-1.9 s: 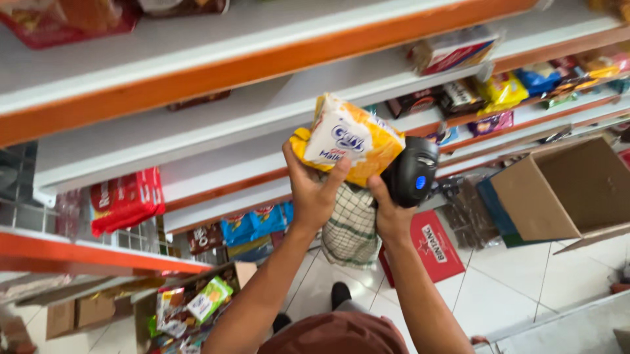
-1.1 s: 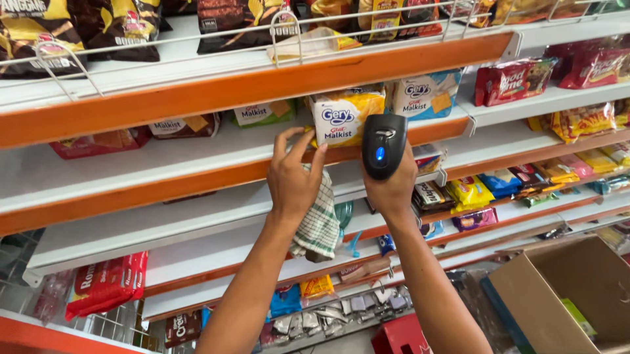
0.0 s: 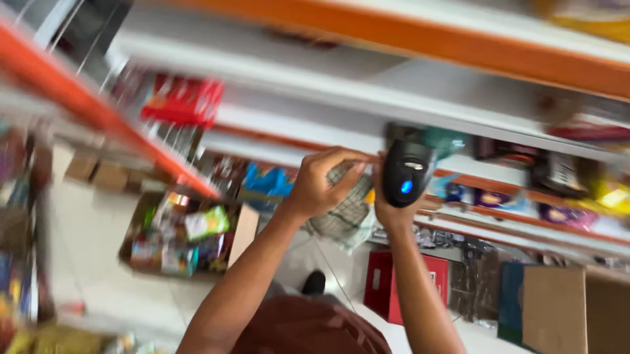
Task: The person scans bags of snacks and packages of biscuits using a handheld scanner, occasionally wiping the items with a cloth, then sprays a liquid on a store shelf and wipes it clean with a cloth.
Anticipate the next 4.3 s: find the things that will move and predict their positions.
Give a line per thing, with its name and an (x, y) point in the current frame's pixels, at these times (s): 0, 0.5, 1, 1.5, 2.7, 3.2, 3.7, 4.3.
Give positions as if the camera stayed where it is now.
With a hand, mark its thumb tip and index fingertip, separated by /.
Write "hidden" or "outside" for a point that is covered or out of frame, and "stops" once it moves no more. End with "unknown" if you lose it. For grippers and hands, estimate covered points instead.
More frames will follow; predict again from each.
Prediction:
black handheld barcode scanner: (408, 173) (267, 213) (248, 220) (265, 217) (261, 195) (241, 200) (228, 201) (230, 216)
green and white checkered cloth: (345, 211) (248, 273) (240, 249) (234, 230) (217, 229) (208, 213) (209, 237) (215, 219)
green Gery Malkist cracker pack: (206, 223) (206, 223) (206, 223) (202, 178) (125, 169) (90, 153) (54, 155) (77, 148)
left hand: (359, 168)/(362, 161) (234, 235)/(234, 240) (236, 214)/(221, 194) (239, 212)/(228, 190) (190, 178)/(198, 181) (166, 180)/(177, 184) (206, 193)/(217, 178) (206, 186)/(220, 173)
right hand: (378, 169)/(390, 156) (255, 227)/(257, 220) (234, 232)/(241, 230) (249, 226)/(255, 222) (229, 206)/(246, 199) (212, 208)/(238, 195) (209, 218)/(223, 188) (207, 230)/(212, 232)

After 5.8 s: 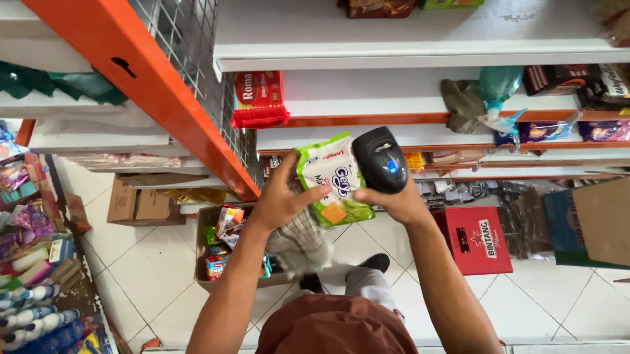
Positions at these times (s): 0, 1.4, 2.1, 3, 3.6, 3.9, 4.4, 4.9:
black handheld barcode scanner: (380, 160) (613, 57) (572, 40) (321, 221) (281, 243) (274, 241) (294, 225) (317, 201)
green and white checkered cloth: (299, 242) (480, 127) (464, 139) (309, 265) (267, 285) (262, 275) (268, 261) (289, 254)
green Gery Malkist cracker pack: (333, 181) outside outside hidden hidden hidden hidden hidden
teal Gery Malkist cracker pack: (251, 252) (251, 252) (251, 252) (251, 252) (251, 252) (251, 252) (256, 234) (285, 212)
left hand: (328, 189)/(318, 150) (542, 20)/outside (531, 36)/outside (294, 240)/(294, 237) (275, 251)/(268, 240) (274, 247)/(271, 242) (260, 242)/(259, 237) (276, 233)/(278, 226)
right hand: (354, 200)/(362, 161) (567, 51)/(622, 28) (536, 53)/(606, 1) (315, 238)/(321, 231) (278, 259)/(284, 244) (268, 256)/(277, 243) (286, 241)/(294, 240) (311, 205)/(301, 211)

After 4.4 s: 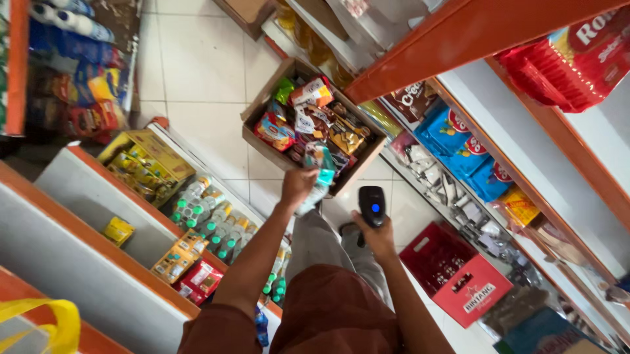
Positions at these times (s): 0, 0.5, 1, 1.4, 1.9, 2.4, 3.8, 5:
black handheld barcode scanner: (372, 206) (438, 231) (528, 303) (570, 324) (540, 320) (543, 349) outside outside
green and white checkered cloth: (310, 201) (381, 274) (460, 349) (477, 339) outside (523, 338) outside hidden
teal Gery Malkist cracker pack: (319, 164) (403, 215) (489, 281) (511, 291) (496, 284) (547, 302) (555, 331) outside
left hand: (318, 177)/(319, 170) (388, 242)/(392, 233) (471, 329)/(476, 321) (474, 274)/(476, 268) outside outside/(511, 346) (553, 345)/(531, 293) outside
right hand: (353, 214)/(357, 217) (431, 231)/(409, 219) (516, 314)/(504, 274) (539, 333)/(538, 292) (492, 312)/(506, 304) (500, 337)/(576, 345) outside/(570, 352) outside/(614, 347)

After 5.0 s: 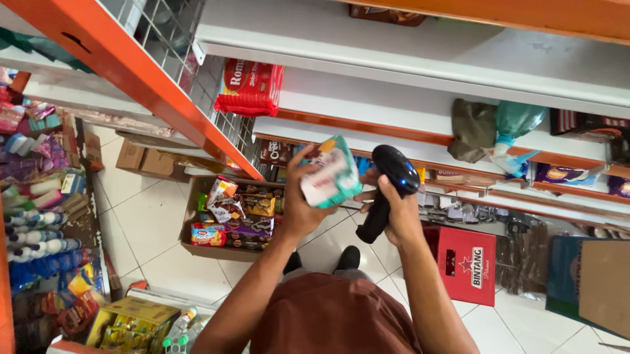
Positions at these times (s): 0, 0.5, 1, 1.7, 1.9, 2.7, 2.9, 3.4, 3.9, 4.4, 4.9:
black handheld barcode scanner: (394, 173) (411, 170) (402, 169) (322, 82) (284, 55) (206, 0) (206, 2) (295, 166) (298, 214) (288, 209) (298, 210)
green and white checkered cloth: hidden (316, 191) (322, 226) (232, 141) (210, 123) (209, 134) (205, 133) (288, 211) (290, 245) (260, 229) (255, 227)
teal Gery Malkist cracker pack: (330, 172) (364, 166) (323, 161) (192, 18) outside outside outside outside hidden hidden hidden
brown Gery Malkist cracker pack: (226, 209) (226, 209) (226, 209) (226, 209) (226, 209) (226, 209) (226, 209) (226, 209) (226, 209) (226, 209) (222, 189)
left hand: (345, 200)/(319, 166) (330, 187)/(310, 150) (316, 183)/(310, 146) (209, 60)/(174, 38) (165, 6)/outside (175, 5)/outside (176, 11)/outside (272, 195)/(273, 191) (279, 224)/(274, 222) (279, 207)/(273, 196) (270, 202)/(265, 195)
right hand: (380, 178)/(372, 168) (386, 188)/(387, 164) (366, 178)/(383, 151) (279, 95)/(306, 63) (244, 70)/(266, 25) (201, 37)/outside (200, 36)/outside (281, 188)/(286, 179) (293, 228)/(301, 223) (280, 220)/(289, 216) (290, 223)/(301, 225)

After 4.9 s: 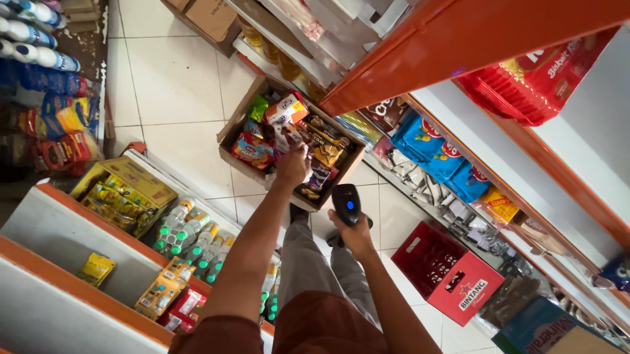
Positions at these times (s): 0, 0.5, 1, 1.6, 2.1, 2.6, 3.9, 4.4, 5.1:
black handheld barcode scanner: (346, 204) (384, 203) (405, 221) (454, 257) (442, 271) (432, 273) (464, 286) (409, 279) (442, 286)
green and white checkered cloth: (273, 181) (328, 253) (351, 293) (341, 194) (371, 284) (378, 239) (351, 287) (364, 238) (391, 279)
brown Gery Malkist cracker pack: (290, 140) (351, 230) outside outside outside outside (442, 296) (427, 235) (489, 303)
left hand: (307, 162)/(304, 150) (336, 224)/(340, 217) (370, 294)/(369, 285) (295, 156)/(319, 154) (364, 198)/(407, 197) (381, 227)/(381, 189) (382, 241)/(377, 201) (387, 216)/(372, 180) (416, 259)/(402, 204)
right hand: (330, 214)/(339, 221) (376, 207)/(369, 200) (389, 238)/(387, 219) (415, 272)/(432, 240) (402, 277)/(434, 261) (408, 265)/(460, 264) (410, 291)/(440, 267) (379, 292)/(376, 290) (403, 288)/(400, 279)

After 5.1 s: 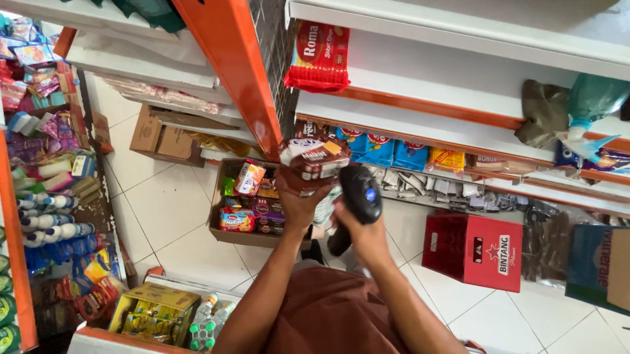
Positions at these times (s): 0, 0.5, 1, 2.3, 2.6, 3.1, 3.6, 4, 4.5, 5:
black handheld barcode scanner: (360, 194) (385, 174) (419, 182) outside outside outside (480, 168) (353, 204) (309, 211) (295, 203)
green and white checkered cloth: (327, 208) (302, 158) (361, 235) (560, 138) (579, 124) (510, 142) (449, 201) (322, 244) (284, 231) (286, 217)
brown Gery Malkist cracker pack: (313, 161) (343, 177) (380, 156) outside outside outside outside hidden hidden hidden
red and blue biscuit pack: (237, 219) (237, 219) (237, 219) (237, 219) (237, 219) (237, 219) (237, 219) (237, 219) (237, 219) (233, 199)
left hand: (332, 186)/(303, 159) (323, 185)/(339, 179) (372, 185)/(364, 153) outside outside (594, 61)/outside (439, 163)/(436, 147) (306, 220)/(305, 216) (270, 207)/(255, 203) (268, 197)/(256, 196)
right hand: (333, 207)/(335, 206) (364, 185)/(370, 168) (379, 192)/(396, 174) outside outside (613, 79)/outside (445, 169)/(454, 164) (343, 220)/(349, 216) (304, 226)/(308, 215) (287, 217)/(294, 209)

